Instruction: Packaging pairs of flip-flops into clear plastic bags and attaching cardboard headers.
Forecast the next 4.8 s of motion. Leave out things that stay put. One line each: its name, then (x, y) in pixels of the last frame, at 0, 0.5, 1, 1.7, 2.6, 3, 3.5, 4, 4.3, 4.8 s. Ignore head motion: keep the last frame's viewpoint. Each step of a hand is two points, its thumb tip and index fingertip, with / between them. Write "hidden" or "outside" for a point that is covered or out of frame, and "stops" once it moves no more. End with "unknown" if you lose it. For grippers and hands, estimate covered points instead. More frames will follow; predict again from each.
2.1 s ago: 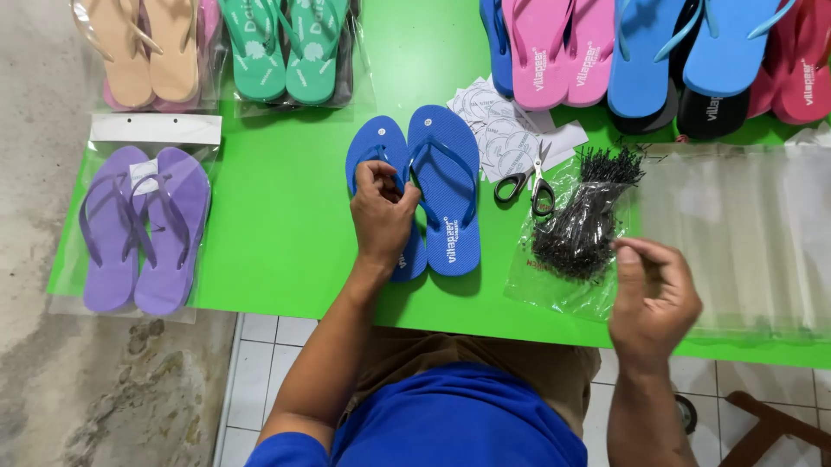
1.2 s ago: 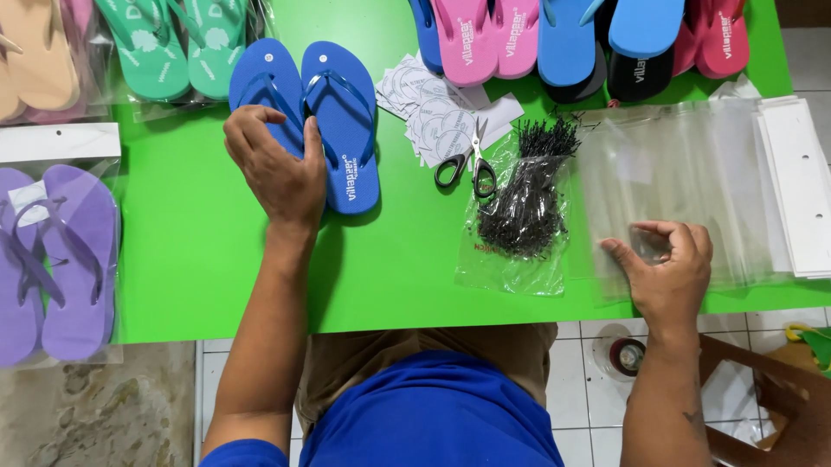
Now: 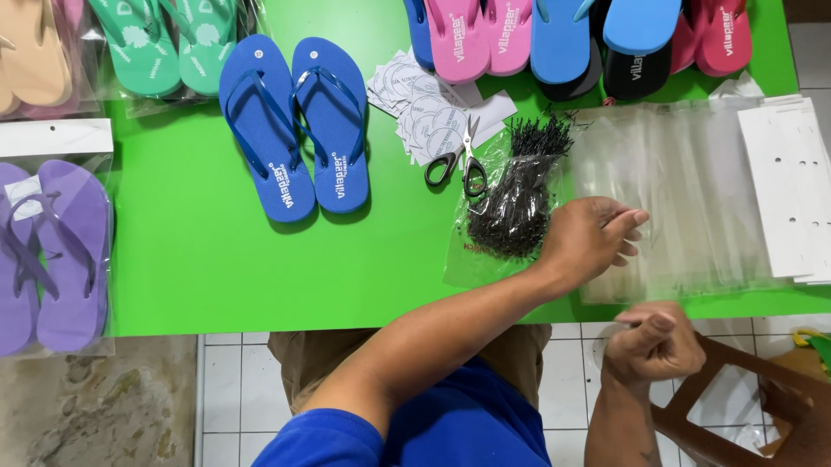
pair of royal blue flip-flops: (296, 126) (296, 126) (296, 126) (296, 126) (286, 30) (279, 60) (334, 142) (343, 164) (377, 191) (423, 261)
clear plastic bag with white header: (695, 205) (606, 220) (339, 223) (248, 242) stops
left hand: (644, 213)/(643, 226) (563, 267)/(558, 267) (184, 253)/(189, 261) (196, 152)/(150, 142) (227, 100)/(195, 98) (207, 91)/(209, 72) (341, 242)/(319, 220) (358, 248)/(325, 231) (369, 283)/(340, 251) (376, 335)/(368, 280)
right hand: (672, 320)/(625, 326) (714, 277)/(709, 265) (475, 271)/(472, 283) (372, 184)/(381, 182) (344, 74)/(364, 44) (359, 74)/(360, 73) (381, 135)/(391, 136) (391, 158)/(401, 155) (496, 130)/(432, 119) (459, 180)/(450, 181)

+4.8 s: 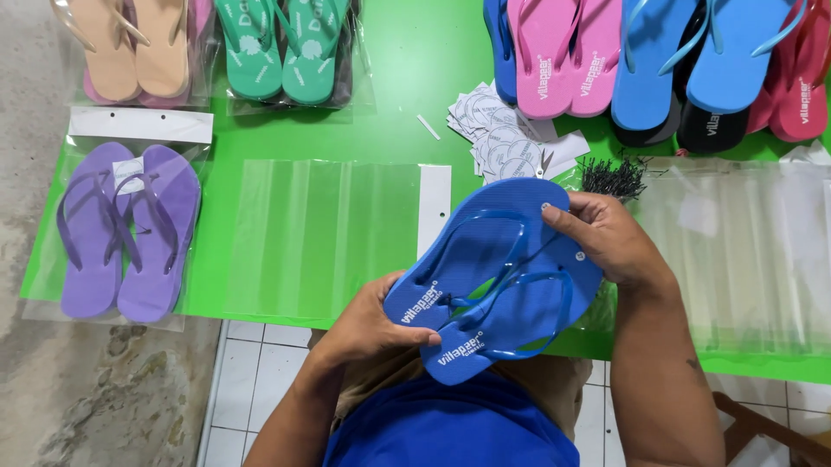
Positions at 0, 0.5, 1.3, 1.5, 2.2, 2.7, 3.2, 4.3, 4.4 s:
pair of royal blue flip-flops: (496, 279) (632, 258) (618, 277) (615, 277) (594, 273) (576, 264) (584, 263) (571, 259) (564, 258)
clear plastic bag with white header: (338, 243) (338, 243) (348, 240) (347, 240) (335, 265) (324, 275) (328, 270) (350, 262) (352, 261)
left hand: (444, 345)/(436, 291) (441, 233)/(427, 219) (447, 249)/(436, 224) (442, 249)/(441, 224) (431, 249)/(425, 235) (428, 251)/(414, 246) (427, 240)/(415, 217) (439, 277)/(437, 254) (441, 279)/(436, 255)
right hand: (538, 207)/(527, 206) (725, 236)/(719, 235) (713, 262)/(708, 253) (706, 262)/(701, 254) (682, 250)/(675, 244) (661, 235)/(654, 236) (670, 229)/(665, 235) (647, 217)/(636, 220) (637, 216)/(631, 224)

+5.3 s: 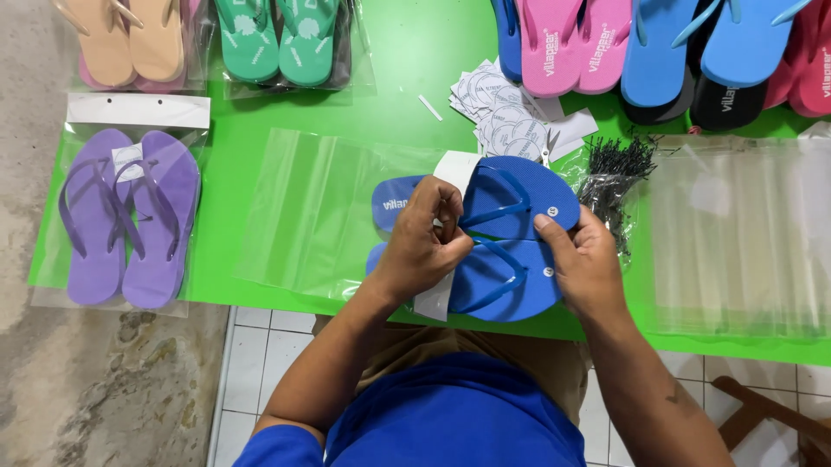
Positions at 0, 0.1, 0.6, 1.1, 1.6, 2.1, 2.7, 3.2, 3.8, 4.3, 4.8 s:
pair of royal blue flip-flops: (474, 239) (462, 239) (434, 238) (423, 235) (418, 220) (405, 217) (401, 211) (397, 205) (393, 212) (390, 214) (396, 230)
clear plastic bag with white header: (357, 221) (347, 221) (330, 209) (323, 204) (339, 184) (329, 183) (330, 173) (329, 179) (328, 186) (326, 190) (333, 204)
left hand: (455, 230)/(458, 213) (449, 229)/(453, 212) (426, 230)/(433, 218) (412, 211)/(420, 180) (394, 255)/(392, 241) (368, 277)/(349, 270) (363, 264)/(336, 255) (364, 275)/(347, 270) (391, 227)/(381, 187) (397, 190)/(396, 214) (420, 211)/(415, 233)
right hand: (537, 213)/(541, 213) (526, 216)/(543, 188) (496, 223)/(486, 228) (475, 211)/(472, 230) (474, 209)/(467, 219) (435, 241)/(447, 224) (427, 252)/(443, 219) (422, 247)/(443, 217) (437, 220)/(439, 222) (431, 225)/(436, 233) (455, 225)/(455, 255)

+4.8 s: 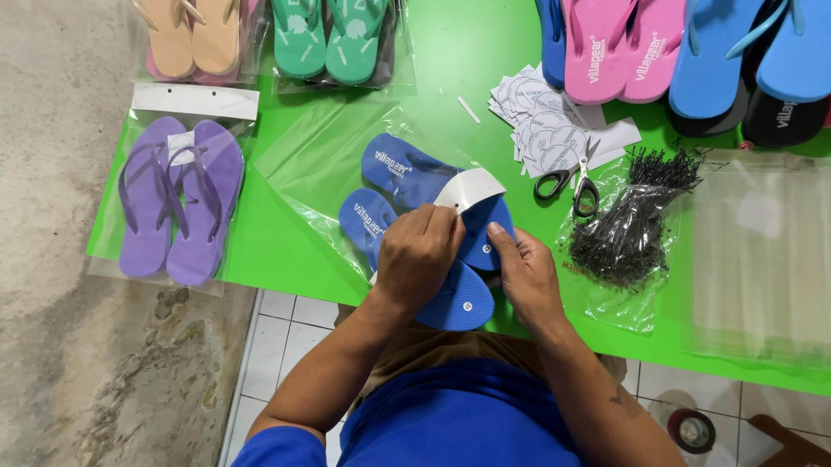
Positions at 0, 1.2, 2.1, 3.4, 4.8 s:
pair of royal blue flip-flops: (428, 228) (424, 220) (432, 193) (404, 194) (405, 200)
clear plastic bag with white header: (371, 197) (398, 189) (415, 192) (412, 202) (413, 211)
left hand: (455, 209)/(448, 231) (411, 281)/(403, 266) (433, 309)/(432, 292) (451, 302)/(469, 285) (332, 133)/(309, 127)
right hand: (487, 227)/(485, 257) (460, 302)/(457, 307) (461, 272)/(463, 277) (484, 236)/(506, 224) (480, 234)/(497, 197)

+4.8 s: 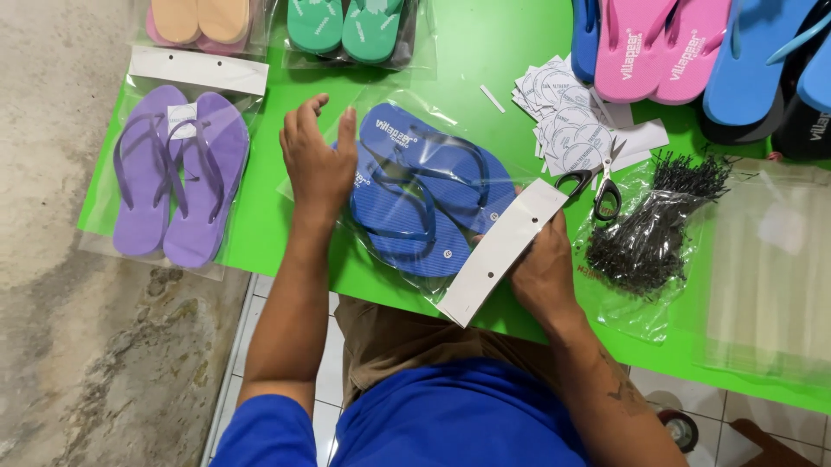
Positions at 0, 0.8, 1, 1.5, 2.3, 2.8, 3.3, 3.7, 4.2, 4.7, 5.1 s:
pair of royal blue flip-flops: (418, 189) (409, 194) (401, 191) (400, 191) (388, 181) stops
clear plastic bag with white header: (426, 201) (422, 205) (416, 203) (415, 203) (410, 191) (404, 195) (405, 193) (398, 195) stops
left hand: (349, 114)/(323, 106) (348, 111)/(343, 118) (342, 108)/(338, 114) (344, 139)/(324, 121) (468, 298)/(479, 274) (479, 297)/(490, 276) (520, 266)/(501, 228) (558, 157)/(558, 140) (570, 164)/(577, 131) (570, 167)/(577, 139) (569, 167)/(573, 145)
right hand: (498, 231)/(518, 193) (490, 231)/(511, 197) (492, 228)/(502, 197) (447, 274)/(506, 184) (465, 262)/(495, 180) (468, 259)/(490, 182) (504, 284)/(511, 249) (508, 280)/(515, 256) (511, 279)/(518, 258) (519, 280)/(522, 262) (519, 278)/(524, 261)

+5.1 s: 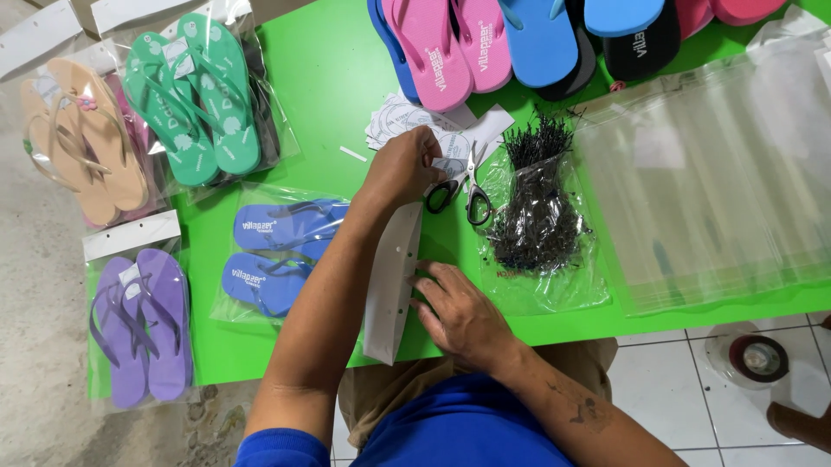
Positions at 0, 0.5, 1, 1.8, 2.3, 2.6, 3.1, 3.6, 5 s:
small square paper label with round logo: (445, 166) (405, 169) (383, 256) (374, 278) (380, 277) (391, 279) (428, 285) (354, 269) (347, 274)
left hand: (440, 178)/(433, 159) (397, 183)/(388, 171) (371, 280)/(362, 259) (362, 301)/(354, 286) (368, 300)/(359, 287) (378, 305)/(369, 293) (360, 338)/(355, 316) (362, 342)/(348, 328) (371, 364)/(378, 342)
right hand: (416, 303)/(416, 285) (411, 301)/(411, 282) (402, 303)/(404, 289) (408, 290)/(400, 283) (413, 281)/(408, 282) (405, 288)/(408, 287) (440, 290)/(446, 305) (380, 277)/(386, 291) (385, 248)/(410, 259)

